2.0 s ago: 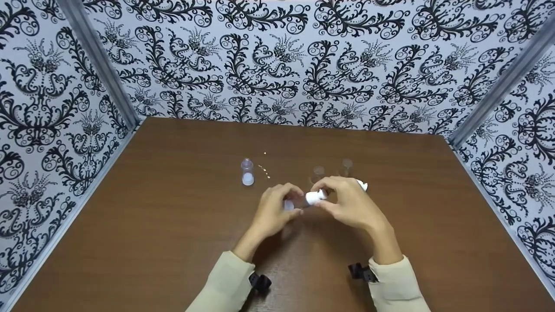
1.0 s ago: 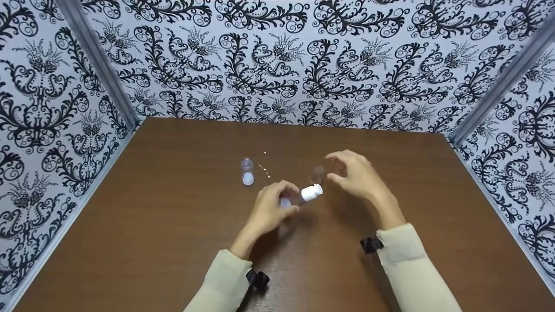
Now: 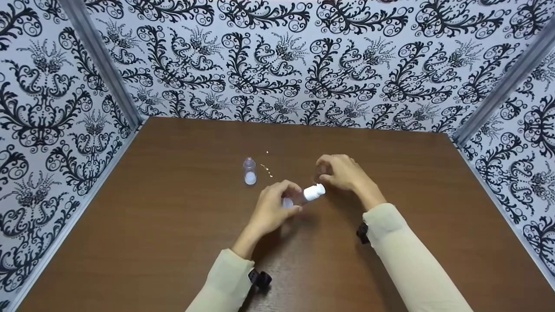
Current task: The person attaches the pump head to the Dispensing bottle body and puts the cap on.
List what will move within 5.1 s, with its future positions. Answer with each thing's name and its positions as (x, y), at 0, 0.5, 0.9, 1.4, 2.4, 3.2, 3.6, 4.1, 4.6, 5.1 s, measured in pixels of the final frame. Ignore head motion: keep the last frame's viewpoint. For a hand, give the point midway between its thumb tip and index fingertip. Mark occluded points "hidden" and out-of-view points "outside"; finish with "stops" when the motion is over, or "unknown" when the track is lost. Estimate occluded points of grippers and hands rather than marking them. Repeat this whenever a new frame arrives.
transparent plastic cap: (321, 172) (326, 172) (332, 167) (337, 166) (330, 179) (323, 185) (320, 188) stops
right hand: (320, 174) (326, 172) (330, 167) (337, 169) (336, 181) (326, 188) (323, 190) stops

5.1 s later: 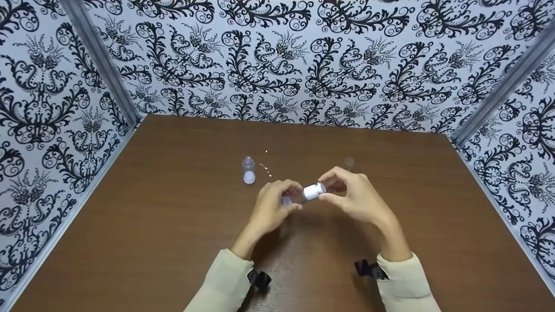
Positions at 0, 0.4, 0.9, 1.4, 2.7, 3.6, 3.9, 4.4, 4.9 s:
clear bottle with white pump head: (299, 196) (299, 196) (300, 196) (301, 193) (290, 158) (284, 159) stops
transparent plastic cap: (317, 189) (317, 190) (316, 189) (316, 186) (293, 146) (286, 147) stops
left hand: (302, 201) (303, 202) (304, 201) (305, 199) (292, 165) (287, 163) stops
right hand: (321, 193) (322, 193) (320, 192) (324, 187) (342, 183) (340, 190) stops

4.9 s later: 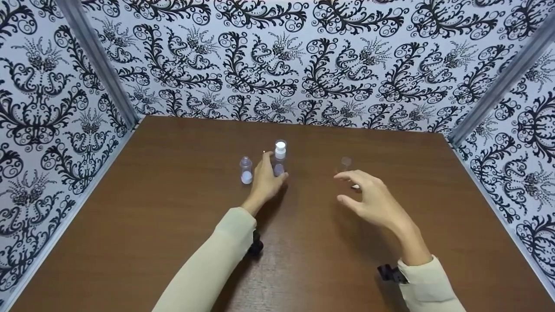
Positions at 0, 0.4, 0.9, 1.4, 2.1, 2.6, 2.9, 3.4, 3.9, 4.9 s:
clear dispensing bottle body: (246, 171) (246, 171) (246, 171) (246, 171) (246, 171) (247, 170) (247, 170) (246, 170) (255, 170) (279, 178)
left hand: (281, 166) (280, 169) (271, 169) (244, 158) (244, 164) (247, 169) (250, 171) (251, 173) (260, 173) (284, 182)
right hand: (339, 189) (340, 189) (345, 188) (345, 189) (345, 190) (347, 188) (347, 186) (349, 184) (355, 178) (366, 176)

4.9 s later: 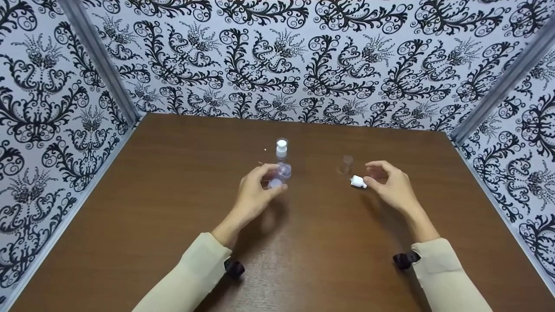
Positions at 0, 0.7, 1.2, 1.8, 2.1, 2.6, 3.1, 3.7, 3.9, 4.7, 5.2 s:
clear dispensing bottle body: (280, 176) (287, 181) (287, 183) (288, 184) (288, 185) (287, 185) (288, 184) (293, 186) stops
white pump head: (358, 182) (358, 182) (359, 181) (359, 181) (360, 180) (357, 171) (349, 167) (338, 171) (334, 171) (322, 173) (317, 178)
left hand: (285, 180) (292, 185) (292, 188) (293, 189) (293, 189) (293, 189) (293, 188) (297, 191) (298, 192) stops
right hand: (368, 175) (362, 179) (359, 182) (357, 185) (358, 183) (354, 174) (346, 170) (336, 174) (332, 175) (320, 177) (314, 183)

